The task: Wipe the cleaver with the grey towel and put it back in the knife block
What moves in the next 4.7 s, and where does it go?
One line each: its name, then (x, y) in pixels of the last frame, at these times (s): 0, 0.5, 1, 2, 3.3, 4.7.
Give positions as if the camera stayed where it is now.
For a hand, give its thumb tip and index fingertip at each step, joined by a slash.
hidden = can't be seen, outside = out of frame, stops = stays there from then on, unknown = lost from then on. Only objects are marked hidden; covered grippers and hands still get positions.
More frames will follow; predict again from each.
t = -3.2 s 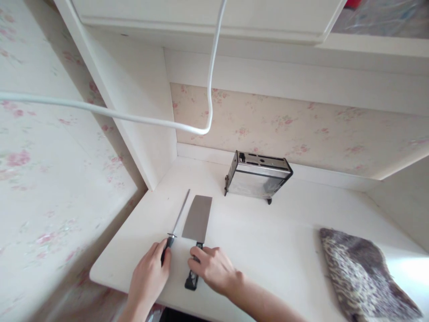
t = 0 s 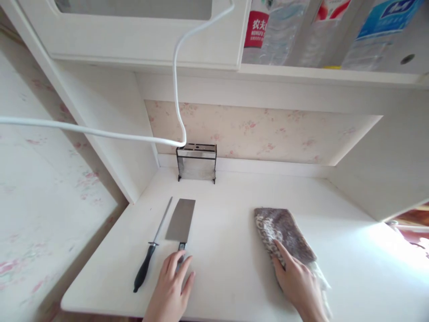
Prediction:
steel cleaver with dark handle: (180, 232) (182, 230) (177, 223) stops
grey patterned towel: (287, 243) (222, 252) (215, 242) (224, 247) (228, 244) (209, 229)
honing steel with black handle: (154, 242) (154, 242) (154, 242) (154, 242) (154, 242) (153, 233)
left hand: (191, 273)/(193, 258) (178, 268)/(186, 254) (179, 254)/(184, 244) (206, 249)/(216, 250) (191, 240)/(190, 238) (149, 246)/(156, 237)
right hand: (276, 255)/(274, 241) (225, 257)/(223, 241) (230, 230)/(229, 222) (239, 234)/(222, 238) (213, 260)/(211, 239) (204, 161)/(207, 150)

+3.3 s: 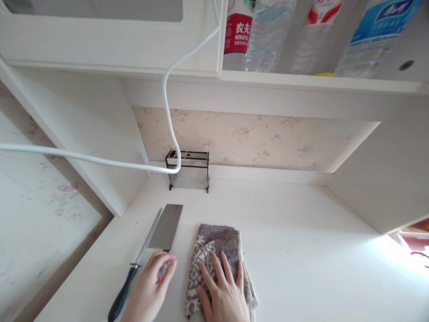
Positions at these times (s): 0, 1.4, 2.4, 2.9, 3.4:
grey patterned towel: (219, 264) (199, 245) (198, 242) (196, 245) (199, 247)
honing steel with black handle: (137, 263) (137, 253) stops
left hand: (175, 263)/(175, 259) (130, 268)/(140, 256) (159, 271)/(161, 258) (164, 275)/(162, 271) (203, 285)/(186, 305)
right hand: (199, 286)/(199, 260) (194, 170)/(198, 158) (193, 269)/(191, 251) (205, 266)/(200, 256) (214, 285)/(228, 307)

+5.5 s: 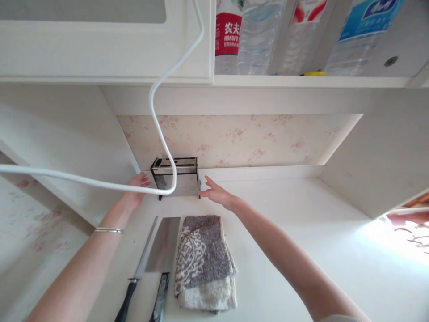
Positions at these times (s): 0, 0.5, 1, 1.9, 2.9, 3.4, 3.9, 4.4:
steel cleaver with dark handle: (162, 260) (162, 260) (162, 260) (162, 260) (162, 259) (165, 256) (214, 261) (232, 241)
grey patterned towel: (204, 260) (204, 260) (204, 260) (204, 260) (219, 239) (264, 263) (252, 273) (250, 275)
metal knife block with black frame: (176, 177) (177, 177) (211, 169) (235, 176) stops
right hand: (198, 194)/(206, 176) (185, 179)/(192, 166) (226, 171)/(228, 160) (251, 177)/(250, 165) (228, 262)/(219, 241) (279, 254)/(264, 248) (263, 257)/(238, 258) (249, 289)/(243, 275)

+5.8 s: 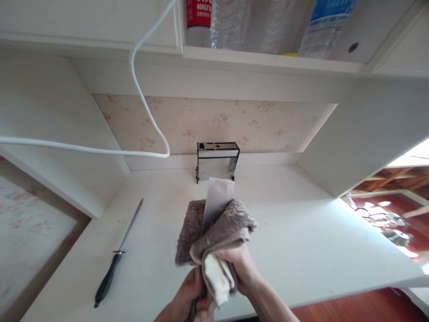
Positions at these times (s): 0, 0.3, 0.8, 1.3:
steel cleaver with dark handle: (214, 210) (218, 206) (220, 257) (190, 233)
grey patterned towel: hidden (218, 237) (248, 206) (275, 222)
left hand: (203, 271)/(208, 294) (199, 258)/(207, 283) (195, 268)/(199, 300) (186, 259)/(187, 273)

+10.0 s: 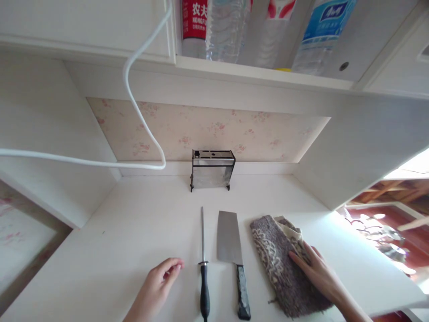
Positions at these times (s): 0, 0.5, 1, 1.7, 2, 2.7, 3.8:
steel cleaver with dark handle: (232, 252) (232, 252) (232, 252) (232, 252) (231, 250) (242, 231) (234, 139)
left hand: (182, 266)/(187, 264) (173, 248)/(174, 252) stops
right hand: (294, 250)/(297, 240) (249, 265)/(246, 263) (241, 262)/(239, 263) (250, 273)/(243, 262) (251, 290)/(232, 281) (249, 262)/(248, 256) (255, 118)/(260, 127)

